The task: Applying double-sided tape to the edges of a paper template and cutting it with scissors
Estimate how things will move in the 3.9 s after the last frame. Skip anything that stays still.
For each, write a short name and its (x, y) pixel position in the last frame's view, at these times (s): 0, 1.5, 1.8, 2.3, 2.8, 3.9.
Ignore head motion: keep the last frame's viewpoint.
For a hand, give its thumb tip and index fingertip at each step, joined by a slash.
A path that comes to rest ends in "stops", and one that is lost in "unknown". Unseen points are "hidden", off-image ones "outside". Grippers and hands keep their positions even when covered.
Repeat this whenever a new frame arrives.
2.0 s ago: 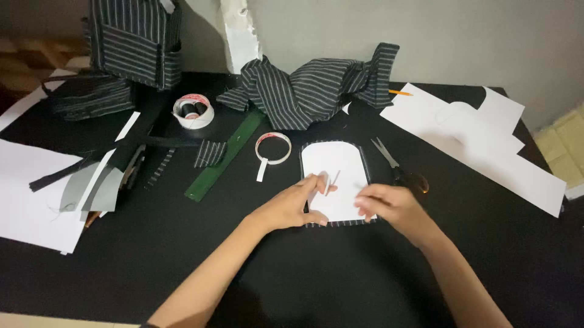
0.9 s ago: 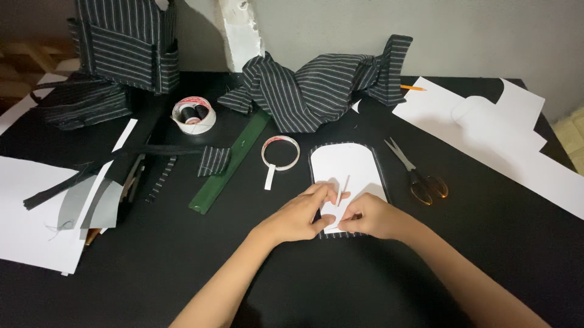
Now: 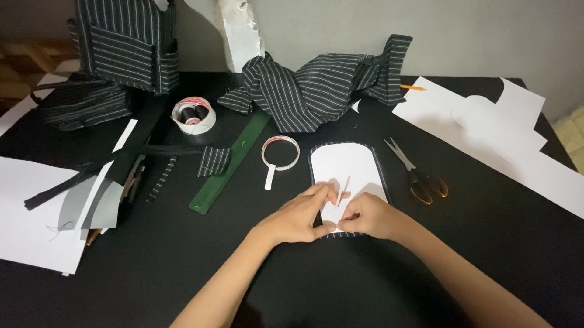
narrow white tape strip: (343, 190) (344, 190) (344, 190) (338, 208) (372, 207) (374, 223)
left hand: (334, 232)/(332, 206) (330, 234)/(328, 207) (335, 236)/(333, 207) (324, 219)/(328, 218) (343, 222)/(353, 218) (344, 226)/(354, 224)
right hand: (342, 228)/(343, 225) (350, 228)/(364, 225) (362, 231)/(373, 229) (344, 209)/(341, 202) (396, 197)/(386, 213) (392, 206)/(384, 224)

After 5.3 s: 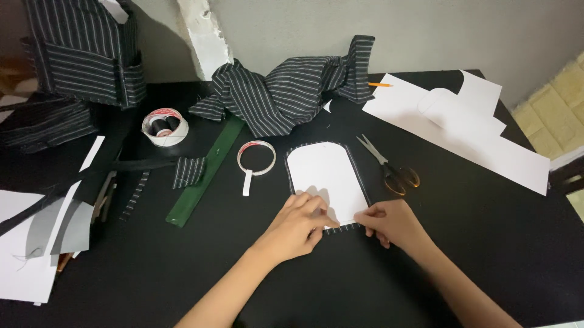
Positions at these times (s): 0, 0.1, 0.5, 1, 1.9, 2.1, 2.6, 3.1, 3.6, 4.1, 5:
white tape piece: (247, 183) (247, 183) (247, 183) (247, 183) (247, 183) (247, 183) (247, 181) (245, 176) (258, 161) (311, 195) (308, 191)
left hand: (320, 229)/(332, 228) (320, 229)/(330, 229) (318, 229)/(329, 229) (323, 230)/(341, 227) (322, 231)/(342, 229) (322, 219)/(336, 217) (254, 181)/(240, 178) (246, 176)/(240, 182) (252, 166)/(255, 166) (314, 198)/(303, 188) (311, 197)/(311, 200)
right hand: (357, 220)/(361, 219) (356, 219)/(360, 219) (357, 219)/(360, 221) (357, 221)/(362, 221) (359, 218)/(377, 216) (375, 210)/(383, 213) (391, 210)/(385, 222) (262, 183)/(252, 168) (274, 167)/(261, 155) (317, 196)/(317, 204) (313, 204)/(309, 201)

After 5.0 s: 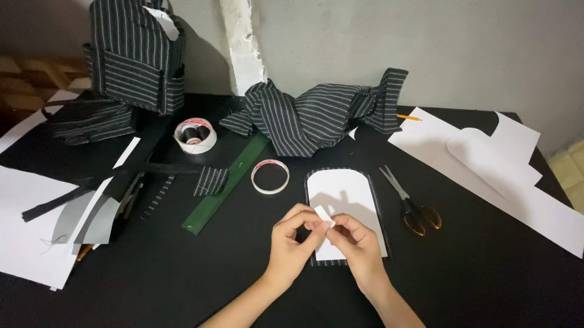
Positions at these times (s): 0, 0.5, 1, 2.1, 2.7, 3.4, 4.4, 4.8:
scissors with black and amber handles: (407, 200) (407, 200) (407, 200) (372, 226) (358, 229) (341, 244) stops
white tape piece: (325, 217) (287, 193) (310, 194) (297, 196) (305, 197) (317, 206) stops
left hand: (327, 224)/(327, 227) (292, 204)/(292, 203) (311, 210)/(296, 182) (298, 200)/(297, 200) (307, 206)/(308, 206) (321, 218)/(320, 218) stops
right hand: (328, 230)/(324, 227) (339, 228)/(335, 225) (455, 212)/(463, 203) (358, 244)/(352, 250) (348, 251)/(346, 263) (331, 266)/(354, 273) stops

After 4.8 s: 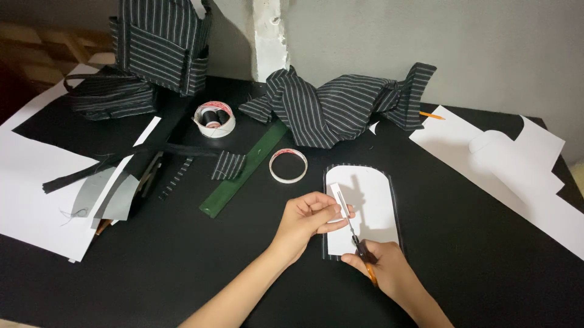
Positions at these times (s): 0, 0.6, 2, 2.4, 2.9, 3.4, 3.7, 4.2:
scissors with black and amber handles: (355, 239) (356, 239) (354, 246) (365, 240) (367, 245) (418, 235) (406, 235) (384, 238)
white tape piece: (339, 199) (340, 198) (332, 202) (311, 188) (342, 257) (360, 213) (348, 212) (327, 192)
left hand: (339, 209)/(341, 210) (341, 210)/(341, 210) (322, 198)/(324, 198) (296, 179)/(303, 182) (348, 226)/(349, 256) (360, 233)/(363, 227) (352, 224)/(352, 224) (334, 204)/(332, 207)
right hand: (342, 258)/(367, 271) (342, 258)/(373, 271) (341, 265)/(372, 277) (352, 263)/(358, 273) (352, 261)/(357, 264) (377, 242)/(367, 242) (368, 246)/(358, 235) (371, 248)/(377, 272)

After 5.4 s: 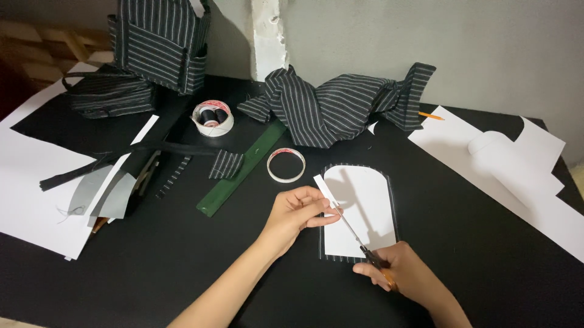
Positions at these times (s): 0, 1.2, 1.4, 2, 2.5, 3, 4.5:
white arched paper template on striped fabric: (358, 211) (358, 211) (358, 211) (358, 211) (361, 220) (367, 247) (368, 244)
scissors with black and amber handles: (364, 249) (453, 202) stops
white tape piece: (324, 190) (342, 202) (344, 206) (360, 224) (453, 185) (421, 192) (333, 207)
thin white tape sliver: hidden (443, 171) (434, 164) stops
left hand: (328, 202)/(331, 205) (337, 215)/(349, 214) (337, 218)/(352, 216) (345, 243)/(360, 233) (338, 243)/(353, 225) (349, 244)/(360, 242) (341, 250)/(345, 225)
right hand: (352, 268)/(390, 285) (451, 218)/(467, 218) (450, 218)/(463, 224) (375, 233)/(371, 228) (450, 211)/(449, 197) (430, 215)/(420, 215) (345, 203)/(348, 210)

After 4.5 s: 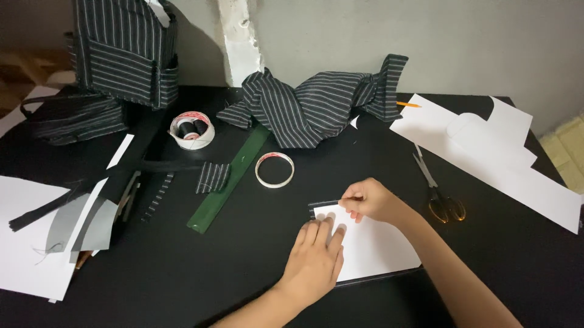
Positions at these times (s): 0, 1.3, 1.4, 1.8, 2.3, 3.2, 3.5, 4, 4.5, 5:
white arched paper template on striped fabric: (368, 241) (369, 243) (370, 243) (371, 245) (371, 241) (374, 248) stops
thin white tape sliver: (418, 150) (418, 150) (418, 150) (418, 150) (416, 146) (359, 194) (356, 210) stops
right hand: (339, 203)/(342, 209) (333, 205)/(343, 209) (334, 206)/(345, 212) (372, 171)/(381, 178) (419, 148)/(419, 153) (369, 196)/(361, 195) (359, 207)/(368, 215) (357, 208)/(376, 210) (355, 207)/(363, 213) (354, 208)/(362, 213)

